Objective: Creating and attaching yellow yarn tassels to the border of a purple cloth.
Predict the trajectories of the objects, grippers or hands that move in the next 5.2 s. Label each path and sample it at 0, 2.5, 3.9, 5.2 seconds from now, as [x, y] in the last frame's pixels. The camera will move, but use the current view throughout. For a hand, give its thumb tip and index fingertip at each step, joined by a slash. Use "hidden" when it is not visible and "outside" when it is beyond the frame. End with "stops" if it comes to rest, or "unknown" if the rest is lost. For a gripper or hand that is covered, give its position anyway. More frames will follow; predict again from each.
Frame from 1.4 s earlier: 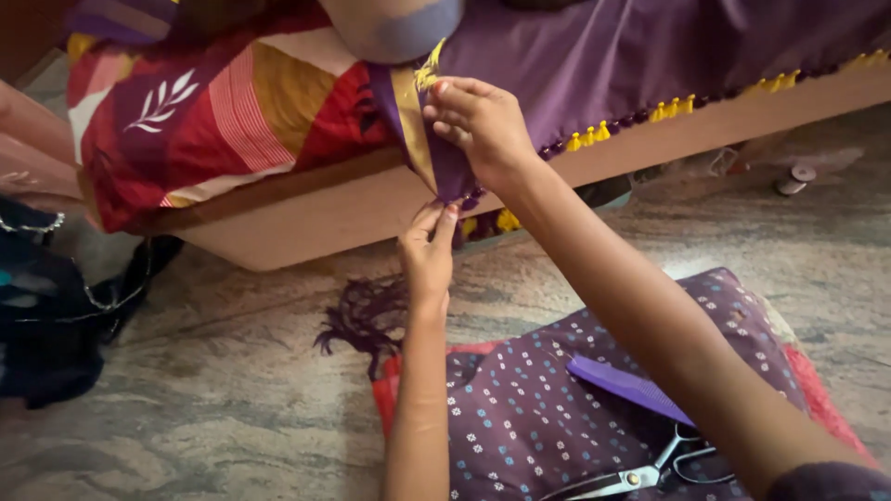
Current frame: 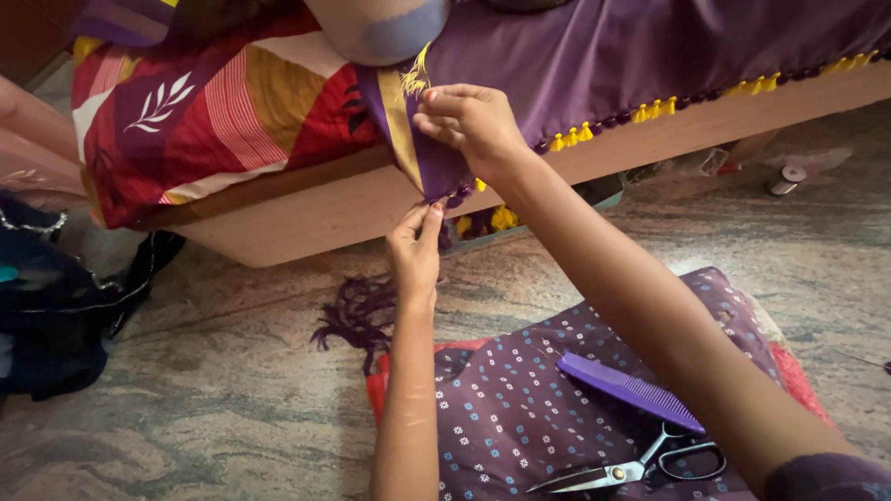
purple cloth with gold stripe and tassels: [592, 63] [618, 57] [584, 73] [560, 85]
left hand: [438, 208]/[443, 205] [426, 223]/[428, 216] [440, 220]/[447, 214] [439, 222]/[437, 218]

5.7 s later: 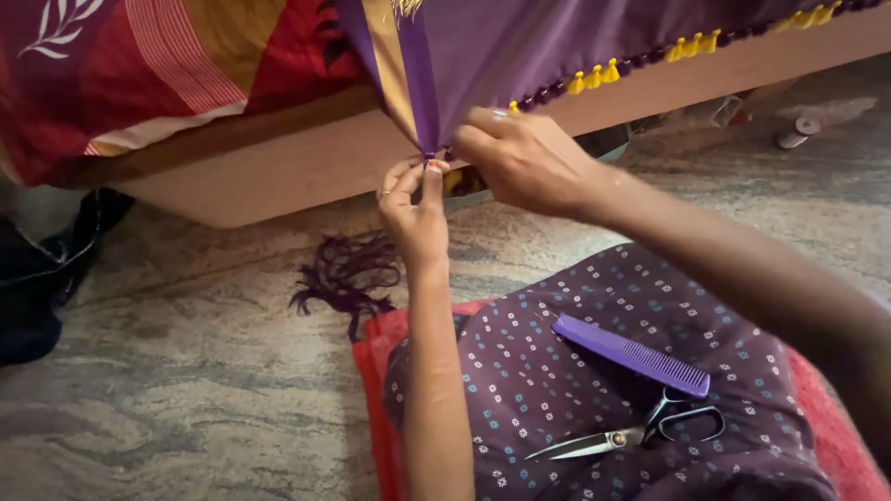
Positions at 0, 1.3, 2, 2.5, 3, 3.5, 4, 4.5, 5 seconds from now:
purple cloth with gold stripe and tassels: [571, 35] [597, 25] [585, 23] [596, 21] [599, 18] [605, 15] [599, 16] [609, 7] [610, 9]
left hand: [436, 167]/[441, 164] [431, 182]/[426, 177] [442, 177]/[433, 174] [431, 176]/[438, 181] [436, 176]/[435, 185] [443, 182]/[436, 178] [421, 170]/[421, 163] [436, 174]/[434, 167] [436, 179]/[431, 176]
right hand: [467, 161]/[465, 153] [404, 161]/[413, 156] [455, 185]/[448, 175] [458, 171]/[459, 169] [451, 153]/[450, 158] [450, 163]/[448, 166] [452, 160]/[453, 162] [449, 165]/[450, 165] [448, 181]/[445, 164]

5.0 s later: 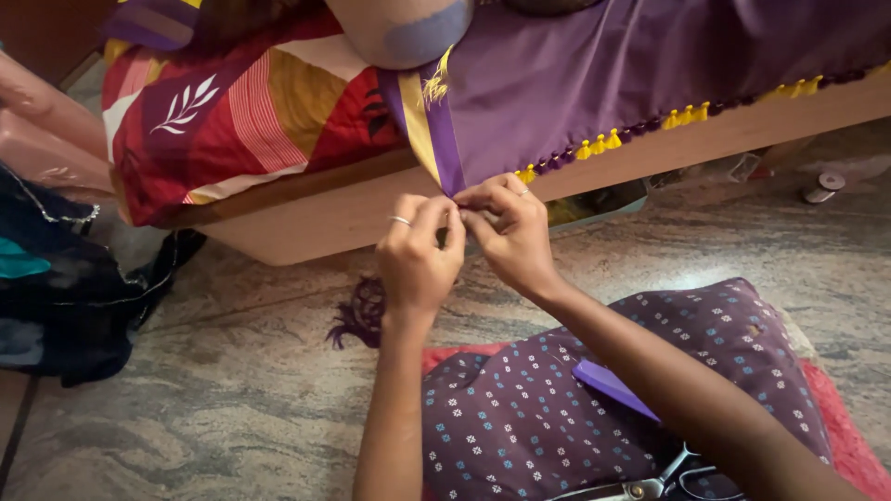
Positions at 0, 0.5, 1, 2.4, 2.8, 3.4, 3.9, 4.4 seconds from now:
purple cloth with gold stripe and tassels: [599, 70] [597, 68] [592, 68] [609, 77] [618, 78] [562, 75] [557, 92] [553, 94]
black-handled scissors: [645, 488] [645, 488] [645, 488] [645, 488] [645, 488] [645, 488] [648, 473] [668, 494]
short purple yarn tuft: [458, 230] [458, 228] [469, 232] [464, 224] [480, 226] [461, 197] [461, 218] [457, 206]
left hand: [453, 210]/[449, 207] [434, 200]/[432, 204] [458, 208]/[456, 201] [434, 203]/[429, 209] [451, 187]/[469, 211] [442, 184]/[444, 166] [444, 194]/[438, 200] [434, 203]/[435, 202]
right hand: [464, 212]/[461, 197] [472, 208]/[474, 207] [474, 206]/[478, 203] [482, 195]/[486, 194] [489, 173]/[490, 173] [518, 288]/[520, 282] [672, 459]/[663, 443] outside/[704, 497]

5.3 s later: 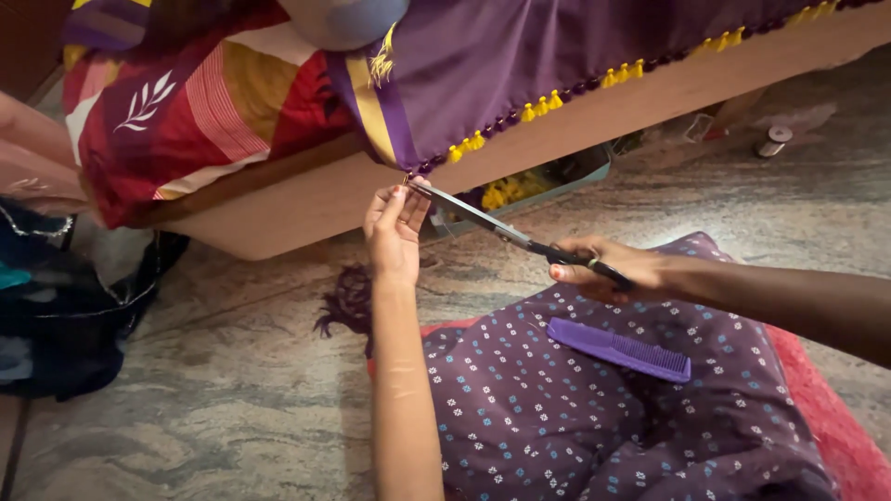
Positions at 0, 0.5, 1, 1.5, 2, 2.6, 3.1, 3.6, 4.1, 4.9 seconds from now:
purple cloth with gold stripe and tassels: [529, 49] [541, 46] [559, 54] [569, 43] [552, 40] [559, 40] [487, 69] [487, 69] [487, 69] [461, 39]
black-handled scissors: [522, 239] [527, 235] [558, 234] [570, 195] [542, 184] [536, 186] [599, 234] [667, 419] stops
short purple yarn tuft: hidden hidden [430, 207] [444, 217] [435, 226] [441, 225] [434, 233] [453, 232] [480, 242] [799, 240]
left hand: [397, 192]/[400, 189] [404, 191]/[407, 191] [413, 195]/[419, 191] [436, 192]/[449, 193] [430, 202]/[447, 200] [433, 200]/[445, 200] [425, 210]/[438, 208] [444, 213]/[458, 211] [441, 222]/[447, 219] [379, 176]/[389, 166]
right hand: [552, 274]/[569, 277] [548, 268]/[566, 270] [594, 272]/[616, 277] [612, 247]/[639, 212] [585, 232]/[619, 193] [573, 239]/[605, 198] [603, 281]/[618, 252] [646, 398]/[638, 383] [509, 257]/[509, 268] [690, 217]/[700, 215]

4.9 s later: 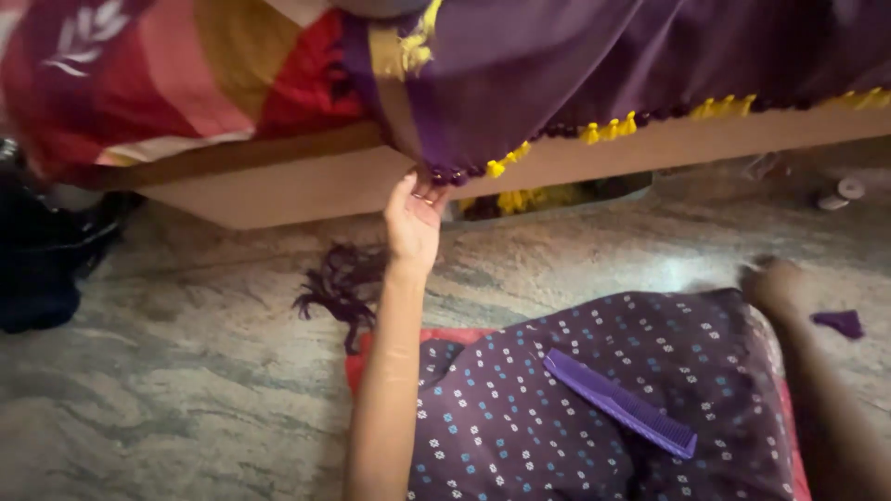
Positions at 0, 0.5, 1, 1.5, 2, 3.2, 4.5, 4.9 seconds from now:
purple cloth with gold stripe and tassels: [585, 58] [699, 70] [757, 58] [757, 77] [732, 90] hidden hidden hidden
left hand: [411, 179]/[424, 169] [455, 184]/[464, 191] [497, 190]/[470, 158] [445, 169]/[479, 164] [463, 179]/[481, 177] outside outside outside
right hand: [741, 271]/[752, 270] [495, 191]/[488, 193] [678, 126]/[652, 137] [684, 124]/[665, 136] [688, 128]/[673, 134] unknown

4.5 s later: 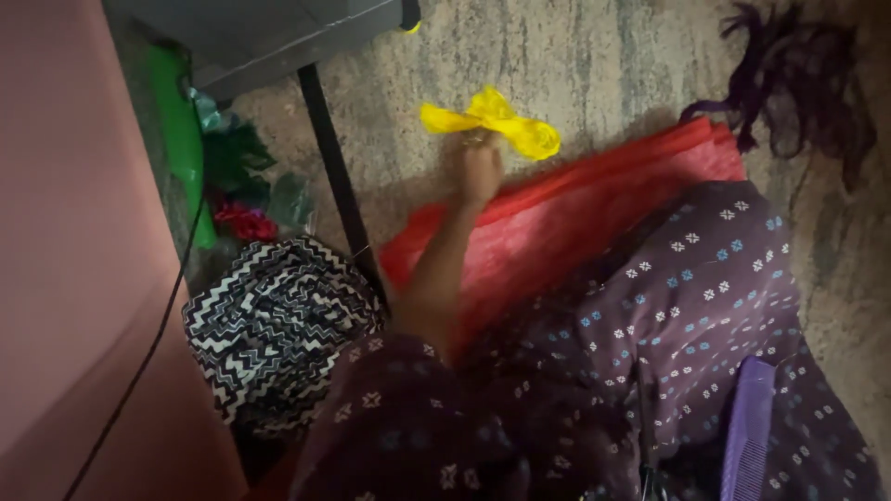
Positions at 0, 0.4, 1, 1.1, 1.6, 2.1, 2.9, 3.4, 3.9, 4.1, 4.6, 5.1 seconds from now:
yellow yarn bundle: [490, 125] [488, 130] [720, 140] outside outside outside outside outside outside stops
left hand: [498, 148]/[500, 136] [481, 143]/[476, 133] [698, 150]/[717, 124] [856, 242]/[883, 209] outside outside outside outside outside outside outside outside

